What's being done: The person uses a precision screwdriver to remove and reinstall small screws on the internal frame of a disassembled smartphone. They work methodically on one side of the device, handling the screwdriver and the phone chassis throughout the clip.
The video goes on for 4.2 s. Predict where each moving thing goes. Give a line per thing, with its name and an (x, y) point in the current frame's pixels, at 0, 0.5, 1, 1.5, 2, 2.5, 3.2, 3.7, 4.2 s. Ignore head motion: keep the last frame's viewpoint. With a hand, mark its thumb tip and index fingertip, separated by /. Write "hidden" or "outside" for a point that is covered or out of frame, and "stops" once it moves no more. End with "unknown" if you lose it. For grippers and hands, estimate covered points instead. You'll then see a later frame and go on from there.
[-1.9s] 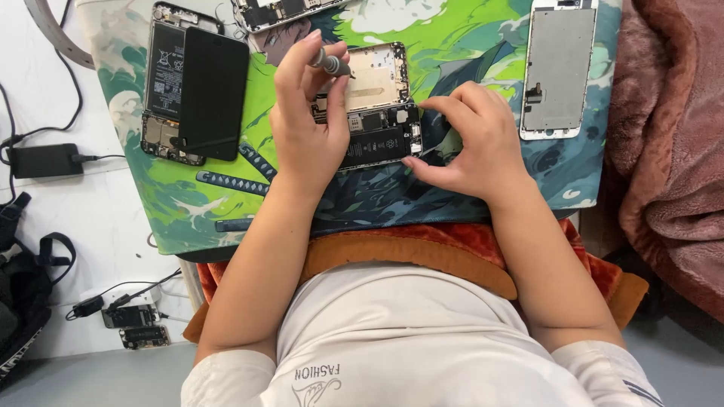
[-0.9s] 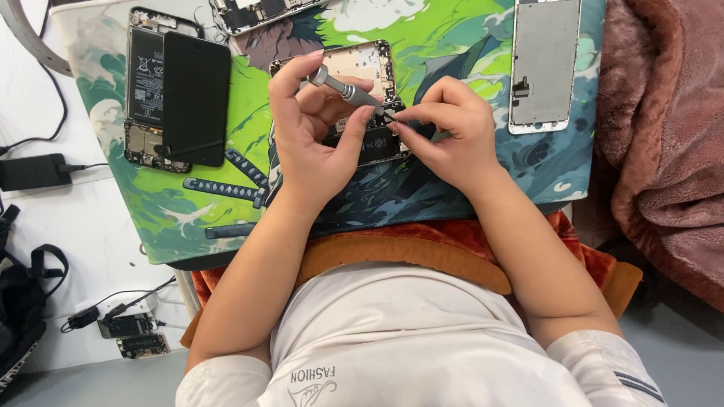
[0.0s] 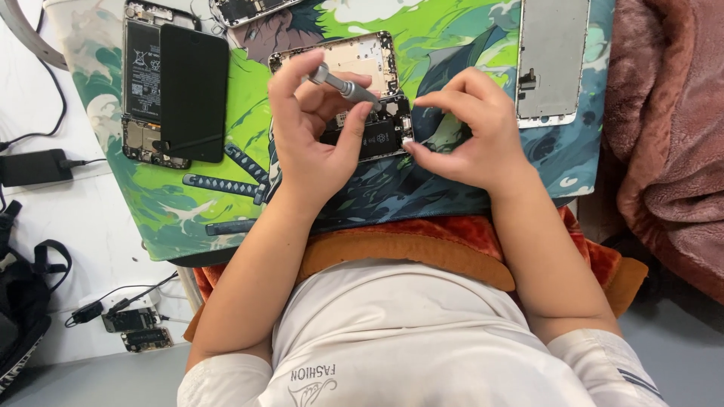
silver precision screwdriver: (346, 88) (384, 112) (391, 115) (360, 98) (326, 80) (289, 60) (299, 48) (355, 80) (356, 82)
left hand: (363, 105)/(324, 62) (391, 127)/(383, 94) (394, 130)/(396, 100) (414, 125)/(423, 124) (414, 128)/(424, 120) (309, 72)/(260, 35) (318, 61)/(278, 26) (377, 92)/(331, 54) (377, 93)/(334, 56)
right hand: (406, 139)/(417, 102) (395, 151)/(415, 101) (395, 151)/(417, 103) (402, 144)/(415, 102) (401, 145)/(415, 103) (400, 139)/(417, 103) (406, 132)/(419, 101) (400, 114)/(406, 104) (404, 110)/(406, 106)

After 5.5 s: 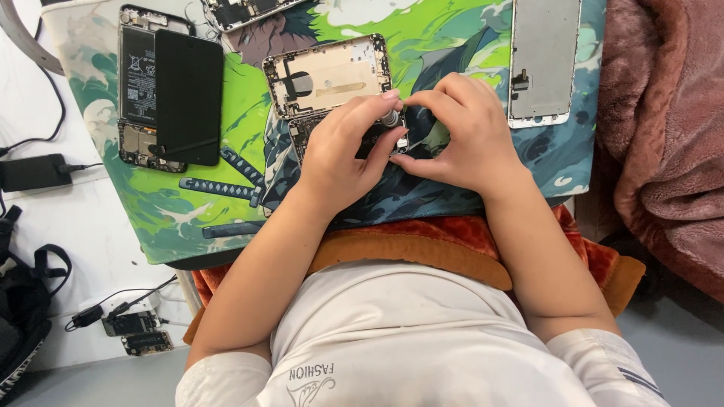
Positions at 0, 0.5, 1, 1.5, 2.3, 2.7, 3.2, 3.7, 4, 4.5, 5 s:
silver precision screwdriver: (389, 116) (313, 97) (270, 106) (263, 99) (286, 115) (396, 118) (395, 114) (397, 117) (401, 123) (404, 122) (407, 120)
left hand: (399, 127)/(392, 100) (337, 106)/(288, 73) (289, 113)/(228, 86) (277, 103)/(224, 73) (305, 121)/(255, 95) (402, 129)/(398, 103) (402, 126)/(395, 95) (402, 127)/(401, 100) (428, 133)/(434, 130) (402, 129)/(428, 110) (398, 125)/(415, 106)
right hand: (391, 148)/(407, 103) (389, 156)/(407, 102) (383, 159)/(404, 99) (384, 157)/(403, 98) (384, 157)/(403, 98) (398, 141)/(406, 98) (397, 141)/(406, 99) (398, 141)/(407, 99) (410, 133)/(409, 106) (394, 143)/(404, 101) (399, 140)/(408, 104)

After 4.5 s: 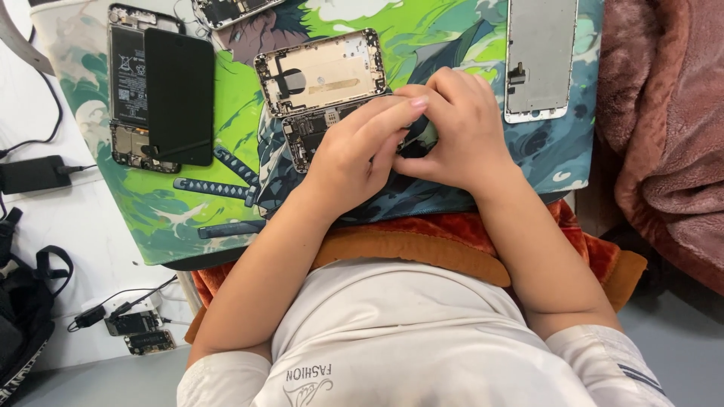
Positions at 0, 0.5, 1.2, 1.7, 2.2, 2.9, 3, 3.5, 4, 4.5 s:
silver precision screwdriver: (396, 118) (400, 117) (396, 111) hidden hidden hidden hidden hidden hidden (265, 96)
left hand: (395, 126)/(420, 106) (391, 122)/(406, 101) (388, 119)/(402, 94) (403, 130)/(419, 101) (403, 131)/(427, 107) (406, 138)/(435, 116) (417, 136)/(426, 115) (404, 137)/(415, 146) (406, 128)/(424, 108) (285, 103)/(236, 79)
right hand: (388, 139)/(398, 97) (393, 137)/(402, 99) (391, 138)/(403, 100) (388, 138)/(407, 113) (386, 136)/(393, 103) (389, 136)/(404, 109) (400, 132)/(394, 107) (395, 129)/(406, 109) (397, 135)/(418, 115) (380, 154)/(396, 94)

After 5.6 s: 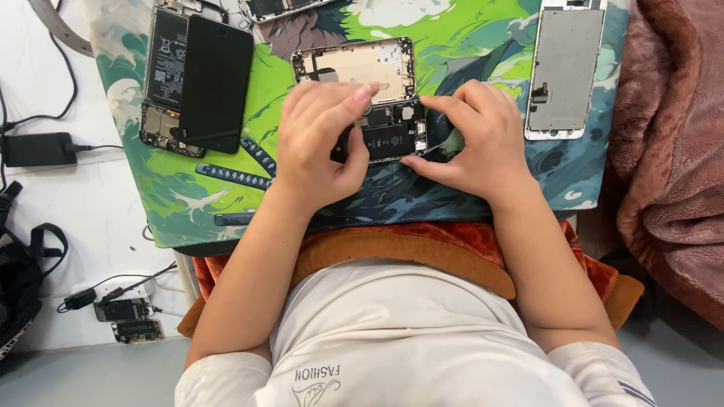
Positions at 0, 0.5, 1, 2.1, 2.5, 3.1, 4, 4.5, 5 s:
silver precision screwdriver: hidden hidden hidden (378, 94) hidden hidden (402, 120) (371, 103) (385, 108)
left hand: (348, 123)/(370, 94) (344, 139)/(368, 109) (367, 124)/(373, 96) (381, 104)/(380, 76) (368, 127)/(414, 103) (391, 112)/(406, 87) (414, 131)/(402, 103) (382, 113)/(364, 78) (394, 117)/(387, 84)
right hand: (400, 156)/(423, 102) (403, 154)/(423, 104) (402, 154)/(422, 103) (436, 112)/(448, 120) (424, 118)/(431, 120) (439, 113)/(445, 124) (419, 123)/(420, 124) (438, 107)/(436, 109) (433, 114)/(434, 116)

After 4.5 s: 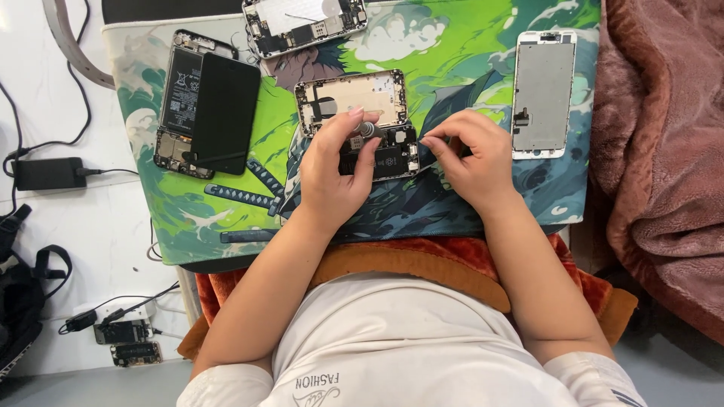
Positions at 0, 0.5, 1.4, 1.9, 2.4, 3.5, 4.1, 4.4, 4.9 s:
silver precision screwdriver: (365, 129) (379, 132) hidden hidden (384, 133) (393, 143) stops
left hand: (376, 137)/(359, 107) (387, 141)/(379, 112) (383, 164)/(412, 139) (393, 144)/(405, 117) (393, 140)/(383, 110) (401, 152)/(393, 128) (402, 152)/(408, 128) (401, 170)/(437, 154) (389, 169)/(429, 147)
right hand: (428, 131)/(426, 133) (423, 137)/(425, 139) (414, 147)/(427, 149) (432, 133)/(432, 148) (417, 146)/(422, 150) (428, 136)/(421, 139) stops

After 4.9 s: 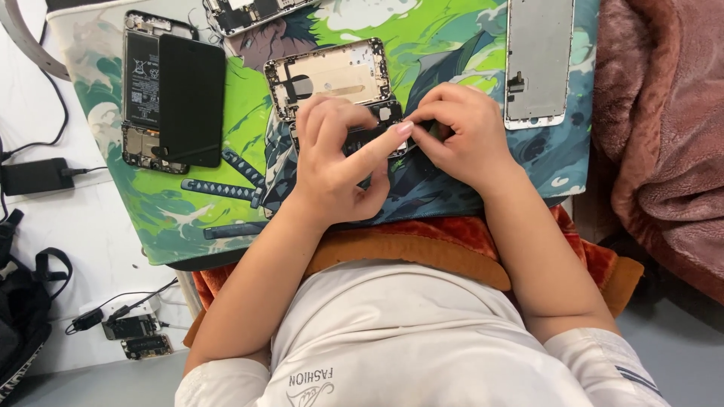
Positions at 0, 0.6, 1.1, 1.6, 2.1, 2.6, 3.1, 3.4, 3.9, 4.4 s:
silver precision screwdriver: (378, 120) (375, 117) (378, 121) (391, 127) (368, 120) (361, 120) (383, 124) (390, 127) (400, 135) hidden
left hand: (371, 152)/(410, 125) (383, 127)/(373, 92) (386, 131)/(370, 103) (396, 136)/(391, 107) (380, 128)/(352, 106) (374, 127)/(340, 107) (392, 134)/(387, 107) (395, 135)/(395, 108) (382, 156)/(422, 140) (396, 145)/(420, 120)

